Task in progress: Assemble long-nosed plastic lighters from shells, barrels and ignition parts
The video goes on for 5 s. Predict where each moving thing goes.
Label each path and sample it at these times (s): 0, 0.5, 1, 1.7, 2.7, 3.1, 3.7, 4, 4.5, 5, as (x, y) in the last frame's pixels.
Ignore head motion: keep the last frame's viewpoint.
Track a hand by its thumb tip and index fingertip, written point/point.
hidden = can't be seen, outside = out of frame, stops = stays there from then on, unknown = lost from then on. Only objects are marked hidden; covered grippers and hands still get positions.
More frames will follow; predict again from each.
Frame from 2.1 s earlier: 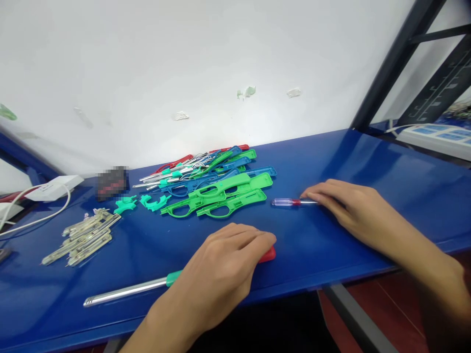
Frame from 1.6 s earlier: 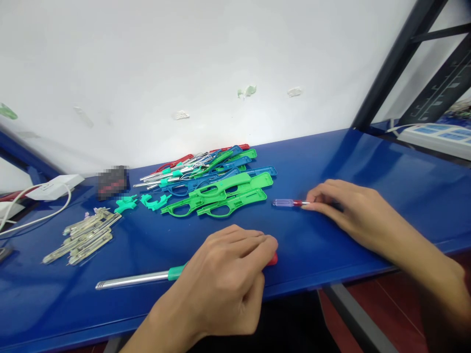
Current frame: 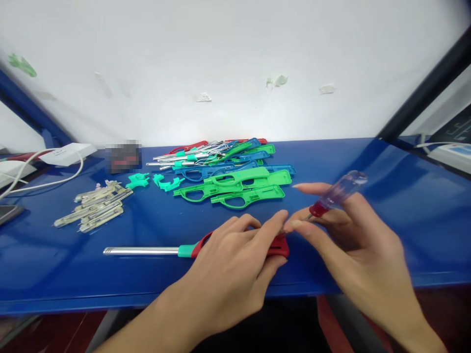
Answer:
small clear-handled screwdriver: (322, 206) (333, 206) (327, 209) (328, 231) (315, 227) (315, 217) (305, 213) (301, 217) (300, 214) (299, 213)
left hand: (278, 250)/(286, 214) (279, 250)/(286, 215) (278, 251)/(285, 215) (283, 252)/(286, 240) (279, 252)/(283, 242) (280, 254)/(287, 223) (267, 252)/(289, 203) (305, 228)/(305, 226) (291, 222)/(294, 238) (286, 223)/(290, 248)
right hand: (295, 218)/(298, 190) (297, 216)/(301, 190) (296, 218)/(295, 192) (301, 229)/(279, 222) (290, 231)/(283, 221) (294, 226)/(287, 233) (278, 222)/(290, 230) (282, 221)/(291, 234) (281, 230)/(290, 241) (338, 200)/(324, 181)

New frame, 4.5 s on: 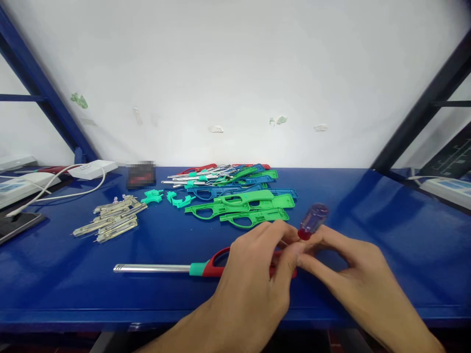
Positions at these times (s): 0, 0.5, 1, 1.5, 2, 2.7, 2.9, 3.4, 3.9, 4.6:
small clear-handled screwdriver: (305, 232) (304, 230) (302, 226) (313, 226) (305, 225) (306, 229) (307, 231) (306, 228) (309, 231) (305, 233)
left hand: (298, 240)/(300, 255) (292, 241)/(298, 265) (287, 241)/(302, 255) (286, 242)/(302, 251) (284, 244)/(299, 253) (284, 246)/(301, 254) (282, 243)/(302, 253) (284, 244)/(300, 256) (285, 247)/(302, 257) (287, 247)/(301, 264)
right hand: (288, 247)/(297, 260) (333, 215)/(323, 203) (309, 203)/(295, 209) (314, 201)/(291, 201) (314, 197)/(293, 186) (311, 205)/(303, 216) (295, 206)/(319, 223) (311, 207)/(313, 211) (311, 207)/(316, 219) (299, 216)/(327, 225)

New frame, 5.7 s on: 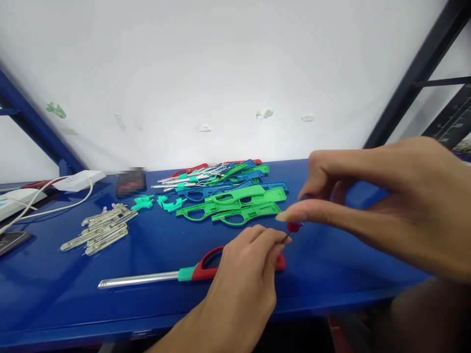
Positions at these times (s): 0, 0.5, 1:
right hand: (281, 206)/(310, 211) (283, 208)/(310, 213) (298, 198)/(292, 209)

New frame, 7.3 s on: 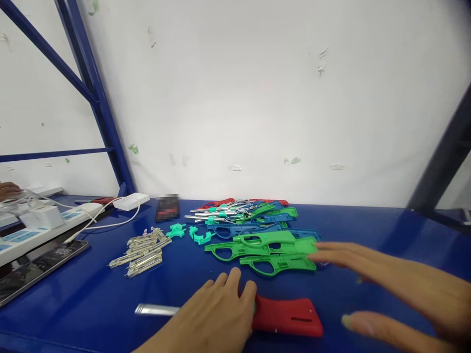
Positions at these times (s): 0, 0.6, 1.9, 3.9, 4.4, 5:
red long-nosed lighter: (247, 315) (283, 252) hidden hidden hidden (365, 241)
left hand: (233, 309)/(253, 296) (262, 257)/(283, 243) (240, 258)/(243, 271) (229, 261)/(227, 267) (182, 241)/(187, 241) (201, 244)/(206, 238)

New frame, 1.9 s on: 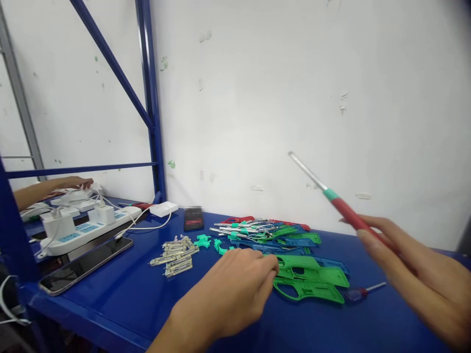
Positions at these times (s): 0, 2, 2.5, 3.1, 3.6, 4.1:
red long-nosed lighter: (346, 211) hidden hidden (394, 269) stops
green lighter shell half, hollow side: (308, 288) (308, 288) (308, 288) (308, 288) (310, 290) (306, 312)
left hand: (270, 272)/(271, 287) (255, 276)/(253, 282) (216, 249)/(218, 250) (231, 255)/(233, 251) (243, 270)/(247, 268) (204, 240)/(205, 242)

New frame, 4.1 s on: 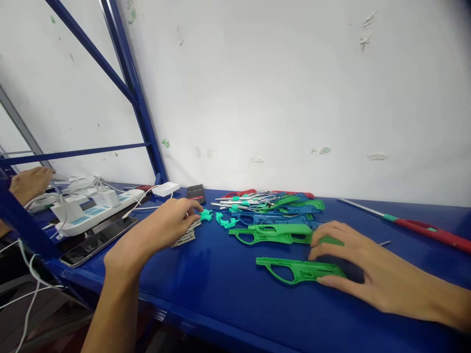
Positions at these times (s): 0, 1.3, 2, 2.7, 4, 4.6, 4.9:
green lighter shell half, hollow side: (303, 271) (304, 274) (311, 303) stops
green lighter shell half, hollow side: (269, 236) (269, 236) (269, 236) (273, 247) (285, 266) stops
green lighter shell half, smooth cover: (282, 229) (282, 229) (284, 234) (276, 222) (269, 219) stops
left hand: (200, 214)/(204, 216) (244, 254)/(241, 241) (240, 246)/(237, 238) (233, 242)/(237, 242) (228, 219)/(227, 214) unknown
right hand: (317, 280)/(310, 267) (316, 283)/(301, 269) (315, 266)/(297, 247) (315, 260)/(293, 238) (317, 257)/(302, 254) (316, 254)/(299, 249) (317, 255)/(302, 254)

